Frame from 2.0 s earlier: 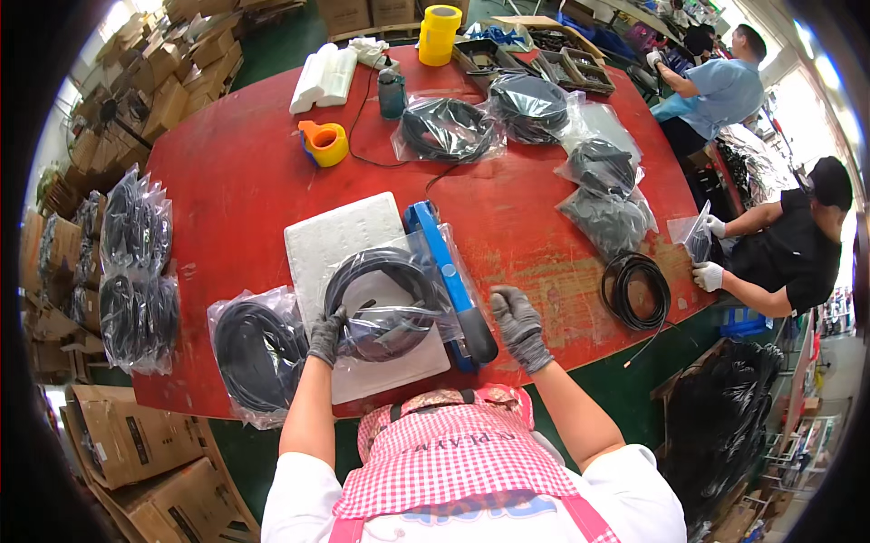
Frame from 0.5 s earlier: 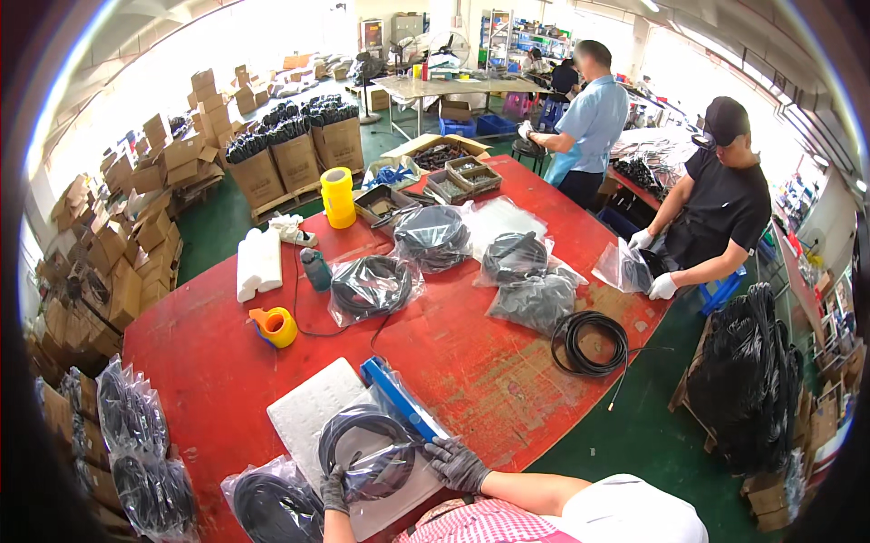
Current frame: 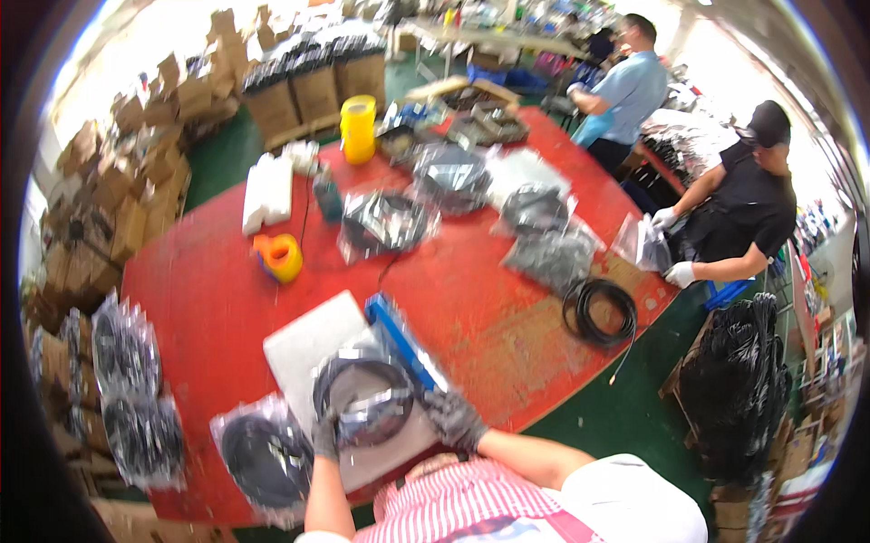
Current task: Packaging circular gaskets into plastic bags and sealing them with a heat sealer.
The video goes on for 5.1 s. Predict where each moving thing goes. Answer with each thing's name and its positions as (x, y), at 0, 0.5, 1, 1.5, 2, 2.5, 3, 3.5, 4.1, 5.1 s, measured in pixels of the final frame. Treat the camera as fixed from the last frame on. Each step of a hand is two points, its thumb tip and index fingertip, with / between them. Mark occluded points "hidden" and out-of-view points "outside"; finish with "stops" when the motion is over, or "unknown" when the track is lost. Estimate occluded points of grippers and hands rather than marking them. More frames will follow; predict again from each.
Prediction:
blue heat sealer: (406, 350) (406, 354) (398, 366) (415, 357) stops
bagged black coil: (364, 396) (367, 396) (371, 391) (387, 419) (243, 501) (270, 458) (260, 456) stops
bagged black coil: hidden hidden hidden hidden hidden hidden (498, 252) (498, 252) (464, 268) (396, 406)
left hand: (334, 408)/(331, 407) (334, 406)/(329, 410) (338, 403)/(334, 404) (386, 458)/(379, 451) (246, 540)/(215, 505) (248, 472)/(241, 469) (232, 465)/(230, 458) (379, 444)/(359, 420) (401, 438)/(384, 432) (377, 450)/(421, 420)
right hand: (437, 420)/(434, 412) (437, 418)/(438, 410) (432, 429)/(430, 418) (412, 433)/(405, 430) (267, 481)/(232, 438) (278, 454)/(301, 451) (267, 449)/(270, 430) (473, 377)/(454, 391) (517, 275)/(510, 286) (477, 434)/(471, 422)

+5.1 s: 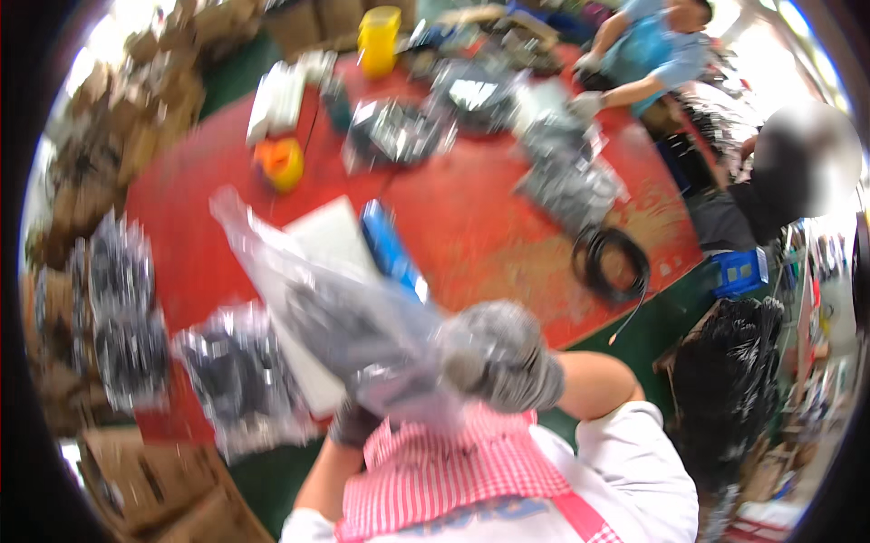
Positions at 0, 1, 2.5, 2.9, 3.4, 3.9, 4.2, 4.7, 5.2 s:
blue heat sealer: (391, 255) (391, 255) (392, 269) (395, 272) (394, 269) (394, 270) (394, 274) (403, 277) (403, 277)
bagged black coil: (353, 326) (342, 394) (354, 328) (356, 326) (354, 323) (354, 325) (356, 320) (370, 333) (302, 383)
left hand: (334, 378)/(390, 347) (305, 427)/(303, 408) (329, 355)/(314, 333) (330, 351)/(318, 335) (328, 346)/(317, 332) (329, 349)/(317, 333) (329, 345)/(322, 334) (361, 369)/(349, 355) (265, 433)/(273, 412)
right hand: (437, 373)/(432, 355) (422, 410)/(430, 420) (427, 344)/(417, 318) (428, 342)/(415, 318) (428, 341)/(416, 318) (428, 343)/(416, 318) (430, 334)/(422, 307) (435, 352)/(415, 369) (351, 379)/(339, 367)

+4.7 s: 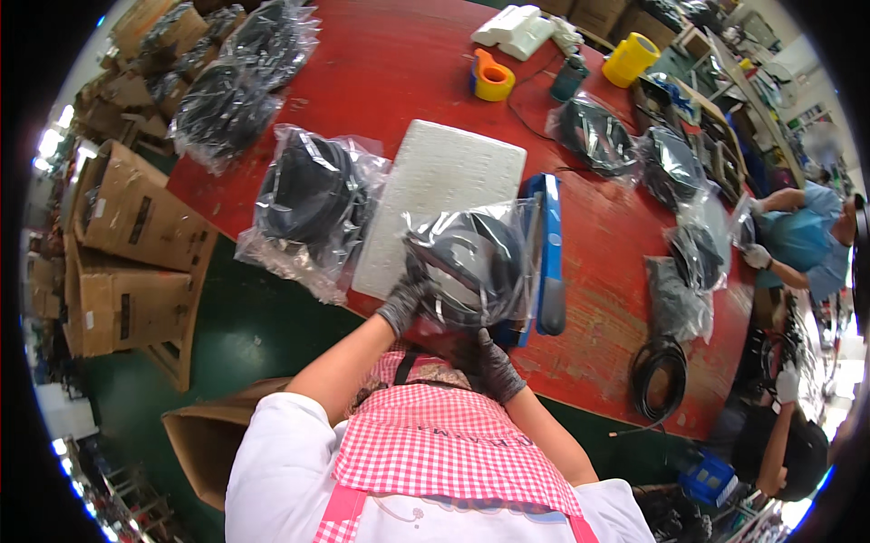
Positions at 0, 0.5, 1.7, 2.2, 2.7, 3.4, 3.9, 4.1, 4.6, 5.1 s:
bagged black coil: (466, 267) (402, 258) (309, 208) (309, 132) (328, 49) (330, 46) (315, 45) stops
bagged black coil: (597, 136) (597, 136) (597, 136) (597, 136) (597, 136) (597, 136) (597, 136) (597, 136) (600, 139) (635, 111)
left hand: (435, 287)/(432, 268) (317, 264)/(336, 254) (299, 240)/(285, 182) (296, 144)/(293, 102) (315, 48)/(322, 24) (322, 42)/(327, 29) (411, 259)/(427, 234) (428, 309)/(441, 259) (425, 321)/(434, 268) unknown
right hand: (498, 328)/(471, 326) (448, 289)/(436, 270) (332, 227)/(306, 222) (297, 123)/(318, 114) (306, 49)/(314, 44) (323, 197)/(313, 205) (583, 244)/(561, 235) (623, 269)/(612, 265) (611, 184)/(615, 193) (638, 87)/(632, 94)

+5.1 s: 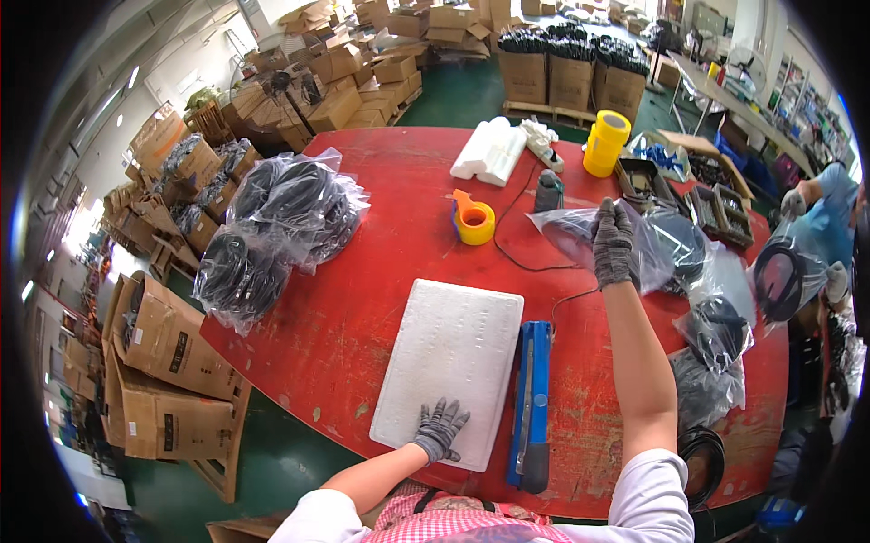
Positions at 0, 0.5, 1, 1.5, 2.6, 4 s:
bagged black coil: (598, 242) (412, 457) (467, 452) (485, 443) (458, 407) (461, 405)
right hand: (600, 204)/(595, 216) (491, 500)/(490, 493) (524, 524)/(519, 527) (557, 440)/(569, 432) (516, 462)/(531, 440) (517, 462)/(530, 441)

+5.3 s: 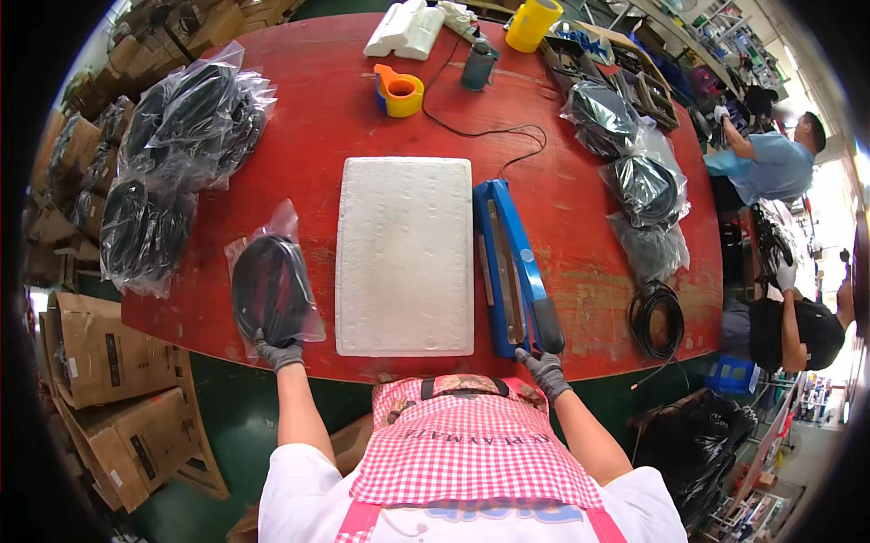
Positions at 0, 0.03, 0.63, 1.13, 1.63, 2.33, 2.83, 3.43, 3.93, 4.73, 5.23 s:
bagged black coil: (272, 288) (275, 289) (307, 308) stops
bagged black coil: (644, 187) (644, 187) (644, 187) (644, 187) (623, 198) (659, 168) (462, 348) (463, 303) (450, 308) (434, 290) (436, 284)
left hand: (261, 325)/(269, 314) (261, 325)/(269, 316) (288, 343)/(297, 336) (430, 326)/(417, 286) (428, 335)/(423, 302) (453, 323)/(442, 293) (388, 362)/(404, 344) (428, 291)/(429, 282) (421, 291)/(419, 281) (399, 272)/(396, 268) (396, 268)/(385, 259)
right hand: (519, 353)/(533, 341) (515, 353)/(531, 339) (509, 354)/(524, 341) (635, 253)/(627, 259) (667, 201)/(663, 204) (646, 154)/(646, 163) (571, 358)/(563, 374) (547, 358)/(540, 370) (535, 256)/(541, 270) (543, 272)/(547, 254) (513, 334)/(512, 316)

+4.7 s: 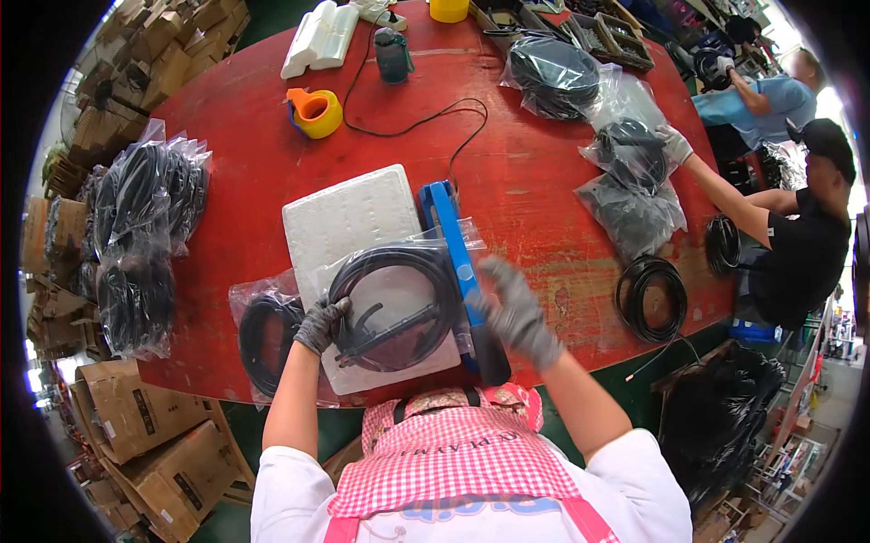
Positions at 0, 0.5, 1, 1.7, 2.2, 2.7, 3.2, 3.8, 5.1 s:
blue heat sealer: (461, 276) (460, 258) (464, 260) (462, 258) (460, 261) (469, 278) stops
bagged black coil: (393, 307) (396, 299) (396, 303) (396, 301) (394, 301) (357, 301) (273, 350) (269, 345) (282, 332)
bagged black coil: (631, 153) (631, 153) (631, 153) (631, 153) (631, 153) (631, 153) (631, 153) (631, 153) (662, 178)
left hand: (347, 301)/(345, 295) (343, 297)/(335, 287) (419, 364)/(427, 360) (422, 333)/(425, 335) (422, 329)/(426, 332) (355, 325)/(347, 320) (246, 346)/(246, 337) (244, 335)/(213, 318) (402, 358)/(393, 334)
right hand: (473, 294)/(487, 264) (471, 349)/(466, 331) (474, 346)/(471, 330) (476, 346)/(471, 330) (470, 345)/(471, 328) (539, 324)/(542, 305) (546, 326)/(545, 315) (526, 340)/(529, 331) (649, 193)/(639, 206)

